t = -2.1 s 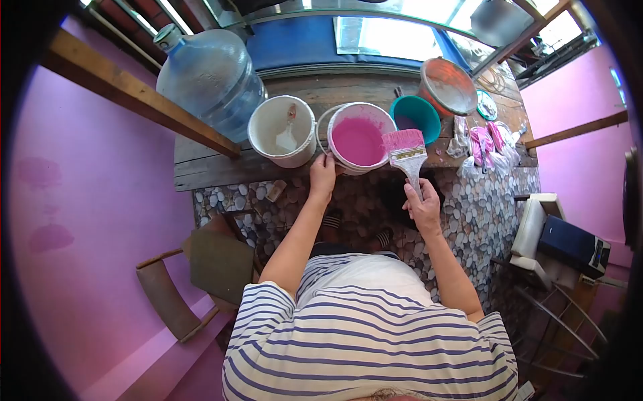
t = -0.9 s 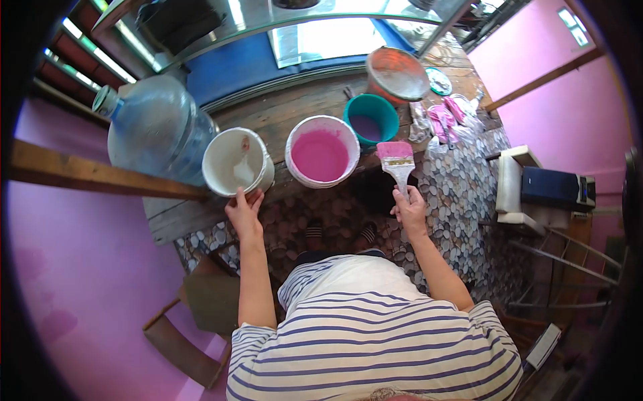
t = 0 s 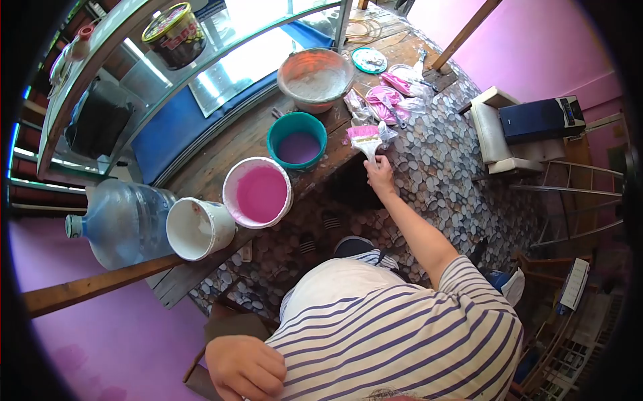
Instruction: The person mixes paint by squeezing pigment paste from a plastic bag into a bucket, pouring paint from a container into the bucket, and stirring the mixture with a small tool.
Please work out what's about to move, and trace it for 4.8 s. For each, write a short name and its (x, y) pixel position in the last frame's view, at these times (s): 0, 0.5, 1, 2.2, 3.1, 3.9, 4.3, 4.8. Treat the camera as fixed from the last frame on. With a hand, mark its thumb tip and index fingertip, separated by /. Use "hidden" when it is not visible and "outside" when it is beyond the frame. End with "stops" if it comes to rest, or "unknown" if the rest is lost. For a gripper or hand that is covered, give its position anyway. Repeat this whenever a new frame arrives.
paintbrush with pink bristles: (366, 142) (373, 106) (367, 111) stops
left hand: outside outside/(310, 394) outside/(302, 397) (369, 242)/(374, 243) (345, 247)/(337, 247) (321, 245)/(312, 242) (366, 246)/(363, 244) (365, 242)/(363, 241)
right hand: (365, 161)/(372, 161) (366, 116)/(374, 119) (374, 194)/(377, 197) (415, 311)/(413, 312) (438, 293)/(436, 294) (440, 223)/(439, 225) (414, 204)/(413, 203) (370, 183)/(379, 178)

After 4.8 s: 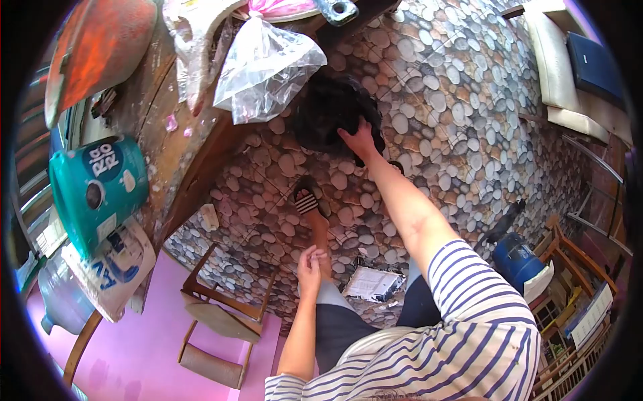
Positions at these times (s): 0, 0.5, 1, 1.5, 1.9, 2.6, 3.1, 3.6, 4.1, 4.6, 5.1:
plastic bag of pink paste: hidden hidden hidden hidden (343, 150) (245, 382) (173, 396) (160, 377) (125, 331) (91, 310) (66, 214)
black plastic bag: (337, 115) (332, 123) (344, 127) (345, 129) (315, 138) stops
left hand: (315, 253)/(316, 246) (303, 253)/(301, 247) (287, 245)/(285, 239) (289, 241)/(288, 235) (310, 257)/(308, 250) (204, 340)/(252, 322) (142, 348)/(163, 333) (123, 339)/(146, 313) (127, 317)/(97, 279) (71, 273)/(53, 248) (57, 193)/(54, 190)
right hand: (338, 130)/(358, 117) (313, 149)/(314, 147) (348, 118)/(351, 115) (342, 115)/(347, 112) (349, 154)/(355, 163) outside outside outside (82, 341)/(82, 316) (55, 298)/(47, 272) (49, 198)/(48, 175)

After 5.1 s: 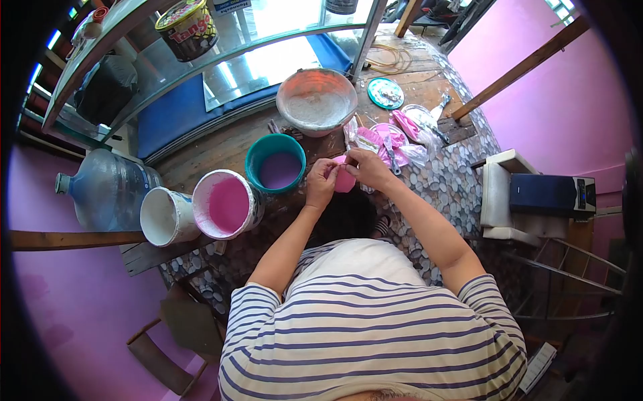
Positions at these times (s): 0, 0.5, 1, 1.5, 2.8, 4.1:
plastic bag of pink paste: (344, 175) (344, 173) (344, 173) (345, 172) (351, 160) (347, 173)
left hand: (337, 166)/(336, 164) (336, 166)/(335, 164) (339, 166)/(336, 163) (338, 163)/(336, 160) (363, 177)/(321, 156) (341, 159)/(340, 159)
right hand: (346, 167)/(350, 163) (343, 163)/(346, 158) (344, 163)/(348, 158) (347, 160)/(345, 157) (363, 142)/(364, 140) (346, 155)/(348, 151)

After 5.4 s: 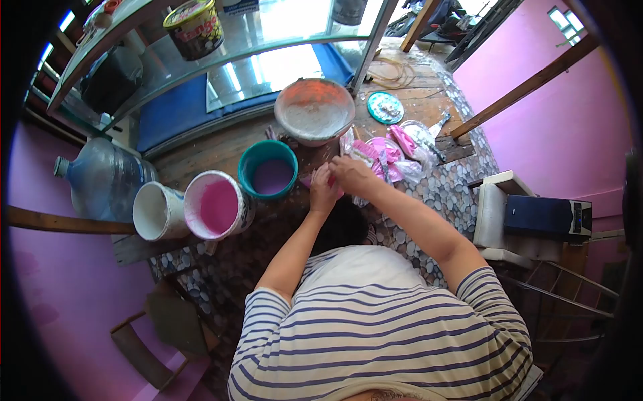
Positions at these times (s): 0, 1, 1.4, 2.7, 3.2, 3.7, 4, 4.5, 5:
left hand: (341, 177)/(335, 165) (339, 176)/(339, 168) (339, 173)/(340, 166) (338, 173)/(340, 166) (337, 169)/(338, 163) stops
right hand: (336, 176)/(333, 170) (337, 171)/(338, 175) (335, 166)/(340, 164) (336, 170)/(341, 172) (341, 165)/(344, 161) (342, 172)/(339, 163) (344, 167)/(341, 163) stops

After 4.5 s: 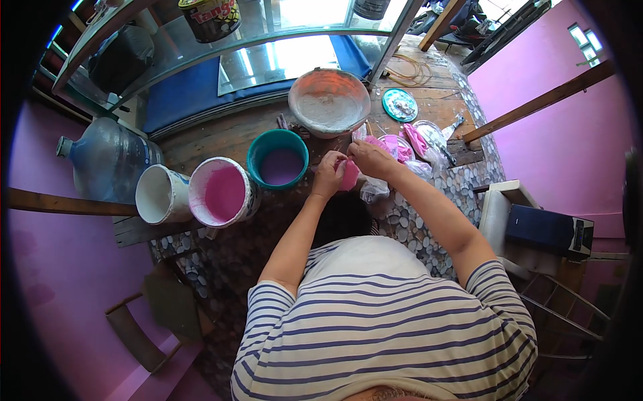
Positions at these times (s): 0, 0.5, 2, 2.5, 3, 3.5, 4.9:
plastic bag of pink paste: (349, 175) (349, 175) (352, 173) (353, 170) (353, 176) (359, 246) (230, 218)
left hand: (345, 161)/(345, 158) (347, 160)/(346, 158) (348, 154)/(348, 147) (350, 162)/(351, 158) (352, 175)/(354, 170) (351, 241)/(360, 232) (227, 227)/(224, 200)
right hand: (354, 159)/(351, 155) (352, 161)/(354, 156) (346, 132)/(340, 140) (405, 148)/(411, 137) (348, 191)/(364, 153) (352, 171)/(315, 184) (239, 195)/(239, 204)

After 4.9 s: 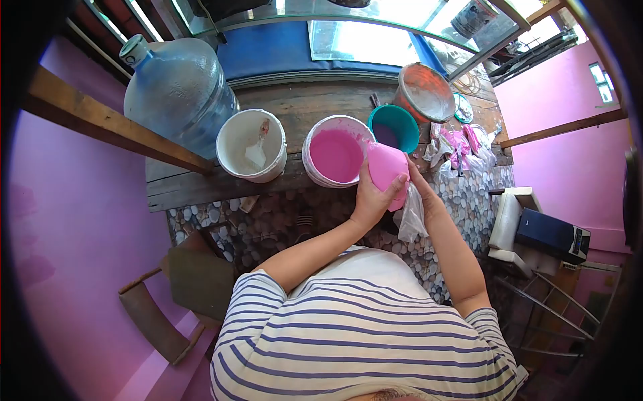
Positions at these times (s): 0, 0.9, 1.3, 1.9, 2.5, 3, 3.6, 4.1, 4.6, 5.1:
plastic bag of pink paste: (389, 173) (374, 165) (373, 158) (372, 160) (374, 161) (377, 161) (377, 161) (378, 162) (374, 160) (370, 164)
left hand: (405, 179)/(378, 156) (380, 158)/(380, 154) (372, 150)/(378, 151) (368, 151)/(379, 157) (371, 154)/(382, 159) (373, 155)/(386, 162) (374, 156)/(386, 163) (376, 155)/(388, 161) (375, 155)/(383, 158) (374, 160)/(373, 156)
right hand: (411, 152)/(386, 164) (387, 154)/(378, 156) (381, 149)/(376, 151) (378, 150)/(378, 153) (381, 153)/(383, 160) (387, 154)/(388, 161) (387, 157)/(390, 165) (388, 157)/(391, 164) (384, 157)/(387, 161) (380, 158)/(378, 155)

